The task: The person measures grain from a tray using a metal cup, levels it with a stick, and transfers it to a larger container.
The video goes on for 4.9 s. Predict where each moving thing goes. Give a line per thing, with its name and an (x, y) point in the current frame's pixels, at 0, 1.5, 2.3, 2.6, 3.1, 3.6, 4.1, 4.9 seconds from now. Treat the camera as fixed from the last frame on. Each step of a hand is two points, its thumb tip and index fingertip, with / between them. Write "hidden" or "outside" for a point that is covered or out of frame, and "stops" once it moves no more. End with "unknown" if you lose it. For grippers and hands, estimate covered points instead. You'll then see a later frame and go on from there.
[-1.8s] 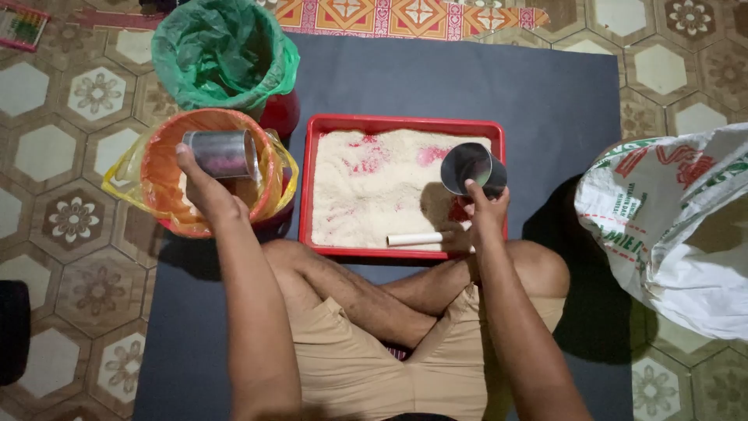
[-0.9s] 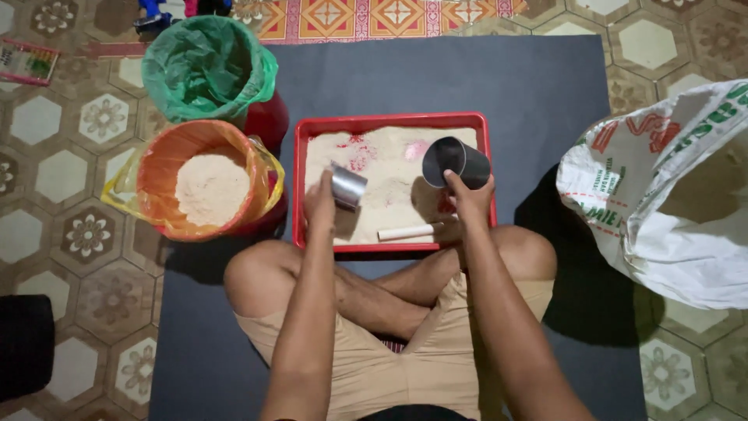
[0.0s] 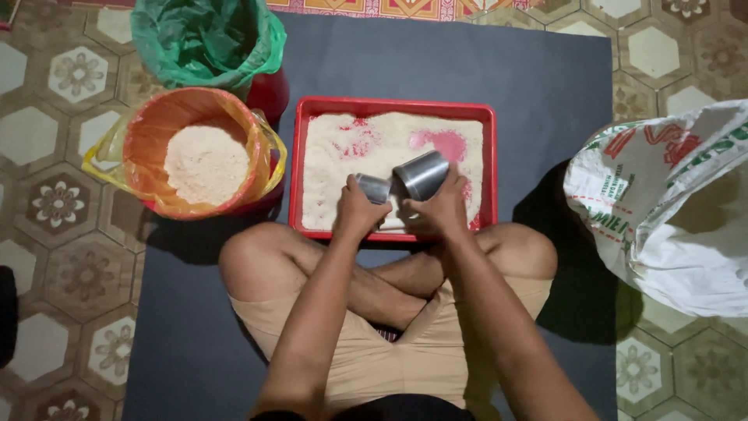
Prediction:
small metal cup: (373, 189) (355, 161) (392, 174) (409, 164) (406, 178) (388, 184) (432, 164) (463, 110)
large metal cup: (422, 174) (409, 141) (426, 132) stops
left hand: (393, 209)/(351, 178) (372, 166)/(331, 156) (412, 213)/(402, 178) (349, 176)/(323, 174) (342, 171)/(327, 181) (377, 184)/(366, 173) (407, 208)/(403, 200) (402, 222)/(406, 209)
right hand: (403, 204)/(452, 160) (416, 141)/(422, 156) (400, 164)/(407, 174) (408, 150)/(429, 153) (389, 185)/(411, 168) (379, 184)/(394, 172) (441, 156)/(457, 158) (445, 137)/(463, 94)

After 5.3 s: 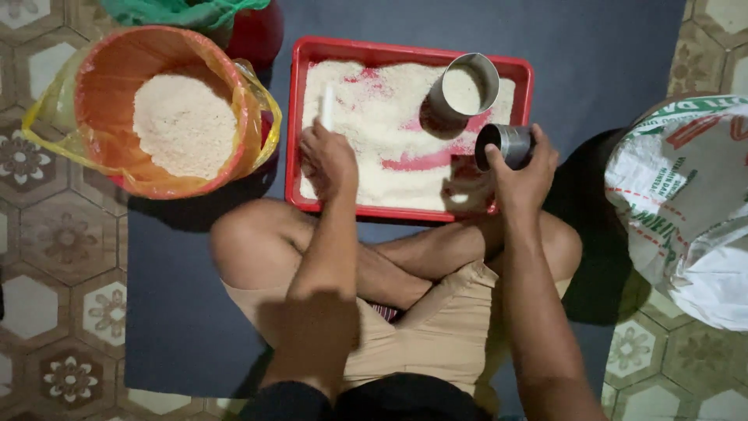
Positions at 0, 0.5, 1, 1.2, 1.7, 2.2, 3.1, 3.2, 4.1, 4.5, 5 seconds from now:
small metal cup: (503, 146) (481, 143) (480, 148) (479, 150) (477, 160) (442, 155) (402, 152) (429, 143) (463, 141) (444, 158) (431, 173)
white leveling stick: (327, 113) (368, 101) (387, 123) (404, 125) (411, 146) (393, 130) stops
left hand: (332, 135)/(317, 120) (347, 134)/(355, 103) (359, 122)/(368, 109) (384, 131)/(398, 122) (376, 153)/(371, 142) (375, 169)/(357, 150) (393, 160)/(379, 139) (384, 162)/(373, 146) (401, 189)/(383, 177) (430, 199)/(406, 174) (377, 184)/(371, 170)
right hand: (486, 150)/(534, 126) (466, 147)/(505, 121) (466, 149)/(504, 127) (467, 148)/(503, 128) (462, 155)/(495, 142) (425, 172)/(451, 138) (401, 154)/(420, 142) (425, 147)/(457, 128) (440, 156)/(491, 118) (424, 168)/(471, 133) (417, 181)/(454, 151)

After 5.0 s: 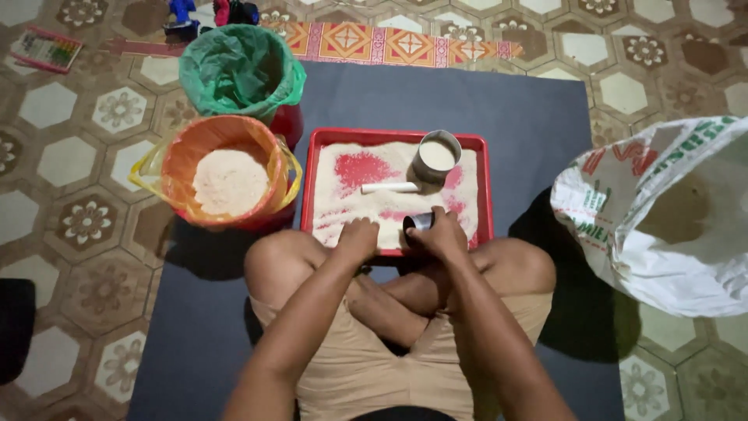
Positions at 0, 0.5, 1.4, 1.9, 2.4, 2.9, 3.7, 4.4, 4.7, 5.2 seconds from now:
small metal cup: (418, 226) (414, 221) (419, 220) (416, 222) (416, 222) (416, 224) (401, 205) (395, 204) stops
large metal cup: (436, 157) (436, 157) (436, 157) (436, 157) (436, 157) (436, 157) (436, 157) (431, 151) (433, 171) (437, 185)
left hand: (377, 241)/(372, 231) (379, 241)/(389, 240) (382, 242)/(375, 233) (383, 223)/(381, 229) (377, 215)/(378, 217) (374, 213)/(377, 215) (388, 220)/(385, 197) (387, 224)/(387, 213) stops
right hand: (407, 229)/(435, 209) (402, 225)/(429, 206) (413, 207)/(436, 203) (431, 183)/(425, 205) (432, 199)/(423, 201) (404, 222)/(428, 206) (406, 199)/(411, 196) (427, 181)/(434, 170) (444, 182)/(450, 187) (443, 203)/(443, 204)

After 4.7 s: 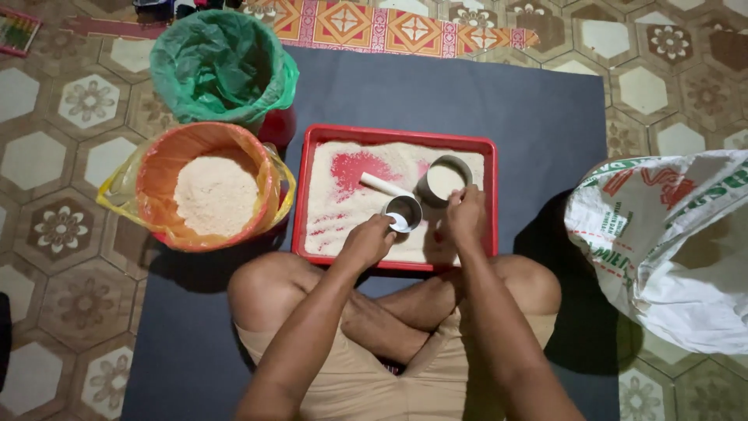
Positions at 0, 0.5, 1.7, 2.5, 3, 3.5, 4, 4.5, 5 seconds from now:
large metal cup: (445, 181) (447, 193) (445, 201) (444, 198) stops
left hand: (394, 236)/(394, 223) (390, 236)/(391, 222) (288, 179)/(327, 182) (268, 192)/(321, 184) (269, 193)/(322, 190) (275, 190)/(322, 194) (277, 189)/(324, 194) (284, 188)/(328, 198) (286, 187)/(329, 199)
right hand: (455, 191)/(461, 196) (452, 211)/(451, 211) (438, 221)/(463, 206) (436, 219)/(472, 202) (434, 222)/(471, 201) (433, 222)/(475, 199) (435, 221)/(482, 197) (423, 224)/(480, 194) (420, 230)/(478, 194)

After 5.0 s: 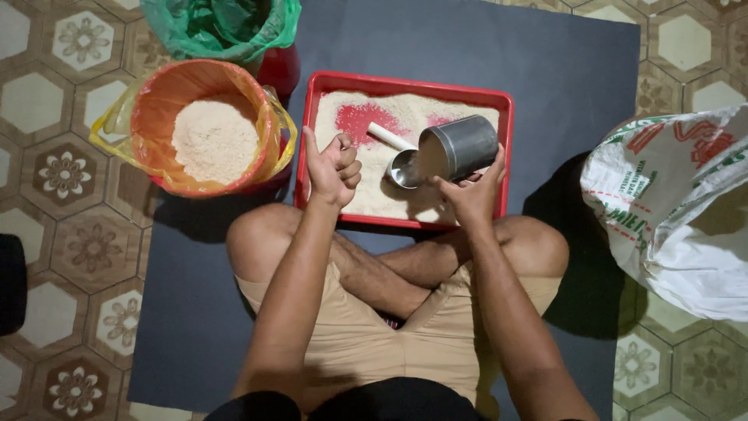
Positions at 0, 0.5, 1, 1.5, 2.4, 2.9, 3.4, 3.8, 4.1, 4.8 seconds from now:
large metal cup: (458, 149) (458, 147) (456, 147) (456, 146) (453, 144) (449, 143) (453, 145) (476, 140) (483, 150) (485, 150)
white leveling stick: (392, 138) (392, 138) (392, 138) (392, 138) (392, 138) (392, 140) (397, 148) (385, 139) (387, 148) (435, 178)
left hand: (299, 128)/(343, 144) (306, 127)/(348, 146) (307, 128)/(348, 148) (308, 129)/(349, 150) (315, 129)/(352, 152) (390, 151)/(377, 151) (386, 143)/(386, 145) (377, 164)/(366, 157) (391, 177)/(377, 169) (433, 199)/(412, 190)
right hand: (436, 181)/(501, 144) (439, 185)/(500, 140) (438, 185)/(499, 141) (438, 187)/(500, 140) (435, 187)/(496, 137) (433, 189)/(492, 146) (434, 185)/(498, 147) (450, 182)/(518, 142) (468, 161)/(512, 168) (474, 157)/(511, 169)

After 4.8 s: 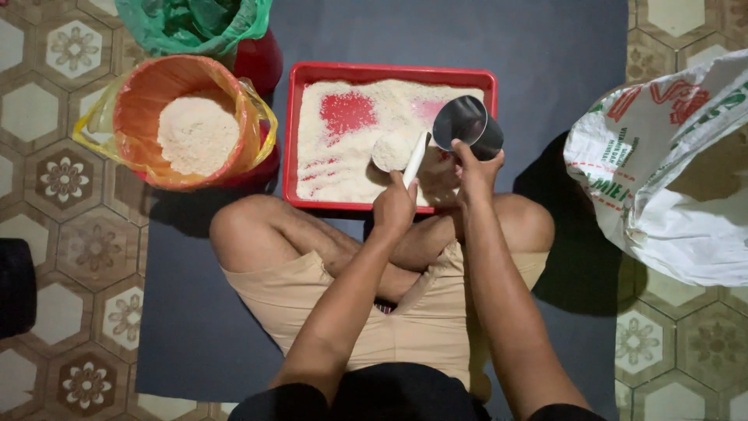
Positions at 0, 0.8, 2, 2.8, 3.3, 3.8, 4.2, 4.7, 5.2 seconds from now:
white leveling stick: (415, 160) (406, 165) (369, 160) (402, 205) stops
left hand: (416, 182)/(396, 175) (407, 186)/(391, 185) (376, 180)/(368, 187) (394, 203)/(384, 192) (225, 131)/(282, 107) (235, 138)/(298, 114) (241, 137)/(296, 125) (386, 172)/(361, 147) (406, 189)/(396, 142)

